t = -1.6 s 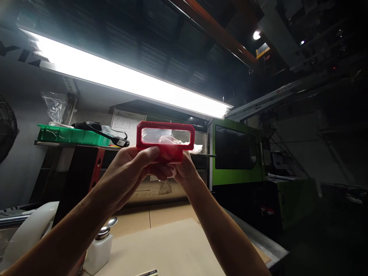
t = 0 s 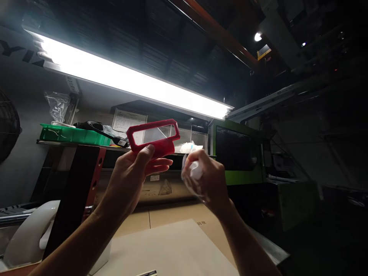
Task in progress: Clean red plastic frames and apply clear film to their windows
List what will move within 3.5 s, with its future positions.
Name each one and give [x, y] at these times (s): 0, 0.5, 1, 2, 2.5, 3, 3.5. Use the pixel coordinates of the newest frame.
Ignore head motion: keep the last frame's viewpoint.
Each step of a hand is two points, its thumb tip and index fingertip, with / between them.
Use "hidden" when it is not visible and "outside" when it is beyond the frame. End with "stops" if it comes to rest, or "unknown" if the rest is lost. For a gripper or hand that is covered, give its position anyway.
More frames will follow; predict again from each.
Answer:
red plastic frame with window: [154, 140] [157, 148] [162, 151] [152, 152] [154, 150] [179, 132] [184, 134]
white wiping cloth: [195, 171] [159, 195] [176, 197] [211, 206] [173, 216] [189, 212] [188, 212]
peeled piece of clear film: [187, 172] [179, 190] [169, 215] [181, 197] [157, 200] [174, 201] [172, 192]
left hand: [158, 146]/[166, 149] [161, 155]/[159, 170] [158, 156]/[162, 173] [153, 155]/[153, 171] [152, 155]/[156, 174] [174, 137]/[180, 152] [177, 139]/[187, 151]
right hand: [186, 163]/[188, 166] [162, 179]/[159, 177] [169, 181]/[165, 175] [191, 191]/[188, 194] [148, 220]/[155, 191] [165, 208]/[167, 215] [178, 203]/[167, 194]

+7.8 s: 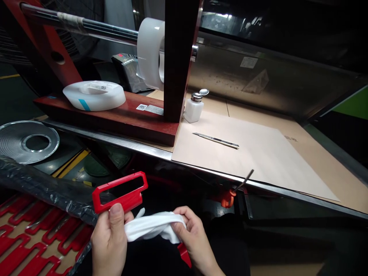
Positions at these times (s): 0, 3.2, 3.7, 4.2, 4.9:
white wiping cloth: [155, 227] [214, 111] [214, 113] [249, 88] hidden
right hand: [171, 221]/[171, 221] [199, 98]/[205, 106] [196, 99]/[202, 105] [249, 53]/[234, 65] unknown

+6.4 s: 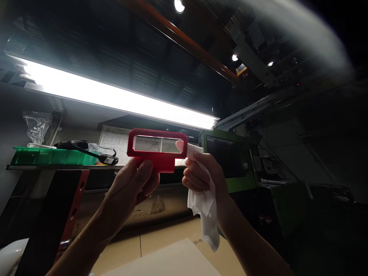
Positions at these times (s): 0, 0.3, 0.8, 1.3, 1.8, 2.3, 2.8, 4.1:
white wiping cloth: [204, 204] [200, 207] [193, 211] [193, 209] [190, 211] [192, 213] [190, 208] [176, 171]
left hand: [153, 161]/[143, 181] [150, 160]/[139, 183] [149, 161]/[139, 182] [150, 161]/[136, 183] [149, 162]/[136, 185] [151, 165]/[138, 185] [151, 165]/[138, 184] [155, 167]/[142, 192]
right hand: [190, 155]/[196, 168] [189, 156]/[177, 149] [189, 158]/[184, 160] [188, 157]/[184, 160] [186, 163]/[196, 183] [189, 164]/[191, 173] [184, 163]/[191, 181] [174, 179]/[170, 189]

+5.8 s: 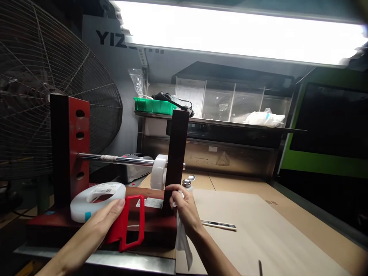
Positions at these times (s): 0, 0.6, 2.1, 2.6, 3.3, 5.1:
red plastic frame with window: hidden [132, 213] [153, 214] [153, 214] [152, 214] [149, 217]
white wiping cloth: [182, 234] [171, 233] [178, 240] [173, 255] [247, 261] hidden
slim utility knife: [217, 225] [217, 225] [217, 225] [217, 225] [213, 225] [168, 192]
right hand: [170, 190]/[166, 192] [158, 190]/[158, 197] [159, 237]/[162, 246] [168, 245]/[155, 221] [215, 223]/[213, 225] [174, 192]/[175, 196]

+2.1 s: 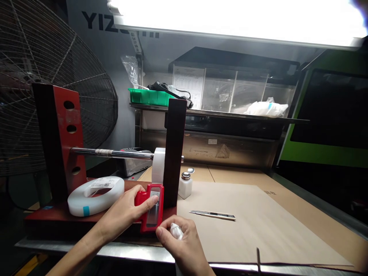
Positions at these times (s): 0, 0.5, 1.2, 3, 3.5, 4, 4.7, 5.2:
red plastic frame with window: [151, 207] [151, 207] [149, 207] [147, 210] [139, 225] [165, 240] [140, 214] [133, 206]
white wiping cloth: [177, 232] [172, 246] [245, 248] hidden hidden [225, 238] [160, 235] [179, 229]
slim utility knife: [213, 215] [213, 215] [212, 216] [165, 186] [209, 209] [213, 212] [220, 217] [220, 217]
left hand: [157, 200]/[143, 204] [160, 198]/[146, 204] [159, 195]/[146, 202] [154, 189]/[145, 202] [149, 198]/[133, 217] [158, 213]/[151, 239] [133, 200]/[132, 193] [120, 194]/[123, 188]
right hand: [156, 230]/[160, 238] [167, 237]/[152, 214] [214, 214]/[212, 216] [171, 185]/[173, 189] [209, 209]/[213, 212] [179, 214]/[177, 220] [152, 233]/[150, 234] [155, 182]/[157, 190]

